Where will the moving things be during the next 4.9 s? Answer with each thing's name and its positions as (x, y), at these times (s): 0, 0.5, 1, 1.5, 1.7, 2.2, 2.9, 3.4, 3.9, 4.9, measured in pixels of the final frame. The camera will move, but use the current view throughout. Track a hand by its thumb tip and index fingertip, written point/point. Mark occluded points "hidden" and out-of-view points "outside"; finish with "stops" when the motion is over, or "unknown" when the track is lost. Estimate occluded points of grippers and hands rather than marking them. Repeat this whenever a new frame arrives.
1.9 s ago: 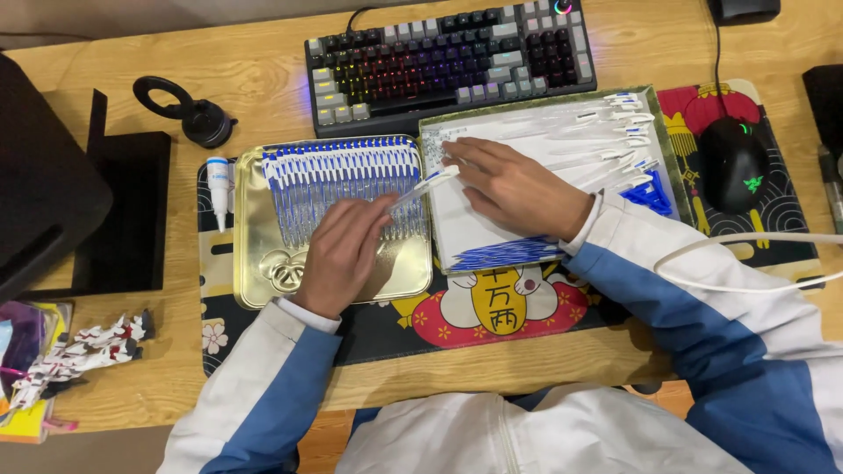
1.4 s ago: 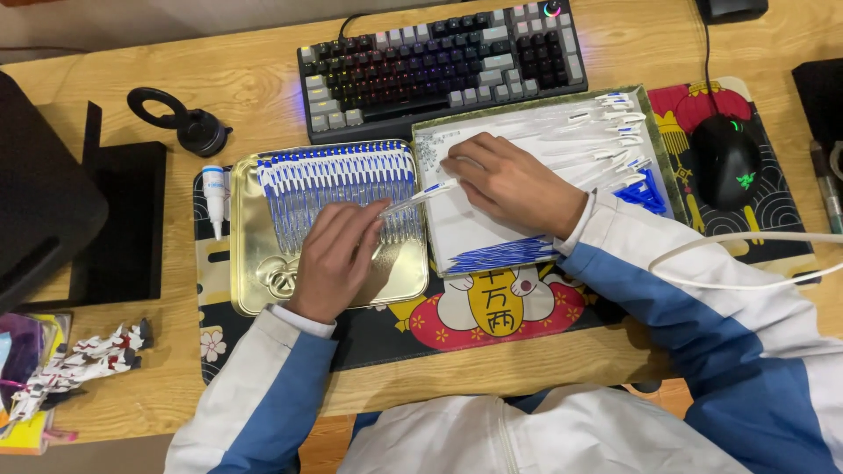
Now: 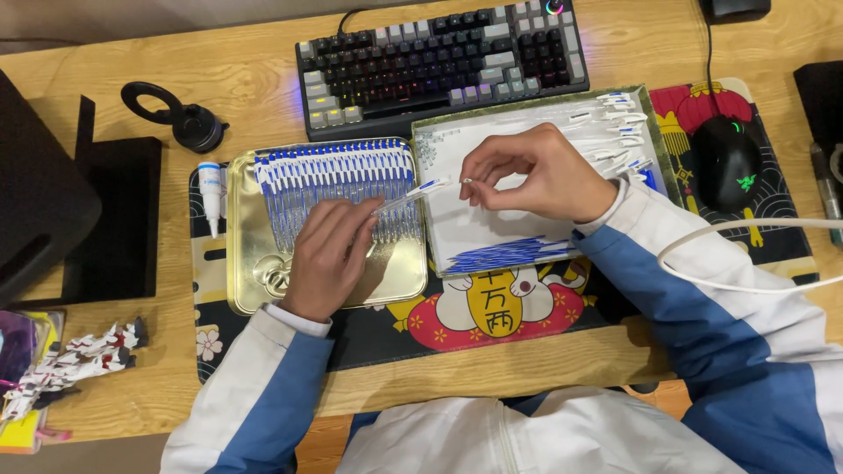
clear pen barrel with white clip: (403, 199) (405, 198) (407, 197) (407, 198) (407, 197) (406, 201) (413, 213) (405, 206) (412, 211) (411, 208)
left hand: (374, 221)/(384, 201) (373, 221)/(383, 200) (375, 222)/(384, 201) (373, 222)/(382, 201) (373, 223)/(382, 201) (373, 222)/(384, 201) (378, 229)/(394, 207) (381, 229)/(391, 212) (382, 229)/(398, 212) (377, 227)/(392, 207)
right hand: (473, 189)/(462, 182) (469, 170)/(452, 170) (468, 173)/(449, 174) (471, 181)/(450, 177) (471, 180)/(450, 173) (468, 188)/(447, 180) (467, 206)/(446, 201) (478, 255)/(474, 243) (479, 259)/(484, 254) (498, 187)/(471, 187)

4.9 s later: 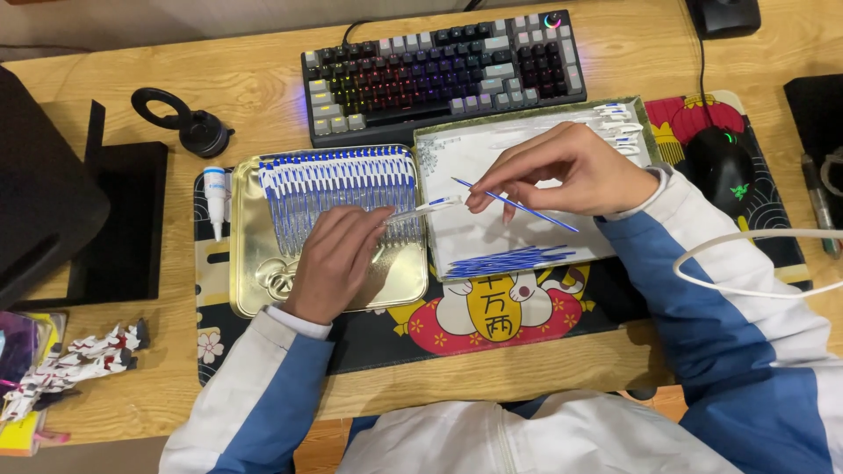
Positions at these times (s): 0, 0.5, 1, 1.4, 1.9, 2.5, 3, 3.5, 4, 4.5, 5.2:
clear pen barrel with white clip: (414, 212) (410, 210) (410, 210) (407, 207) (405, 205) (408, 209) (408, 209) (394, 198) (375, 201) (384, 201) (392, 204)
blue ink refill: (515, 204) (514, 156) (509, 155) (513, 151) (512, 149) (490, 178) (481, 183) (457, 144) hidden hidden hidden
right hand: (499, 191)/(472, 190) (478, 177)/(469, 179) (474, 180)/(464, 181) (478, 171)/(468, 174) (479, 167)/(469, 173) (467, 202)/(450, 184) (456, 210)/(435, 173) (456, 212)/(441, 182) (528, 223)/(530, 222) (613, 250)/(602, 237) (620, 242)/(617, 238)

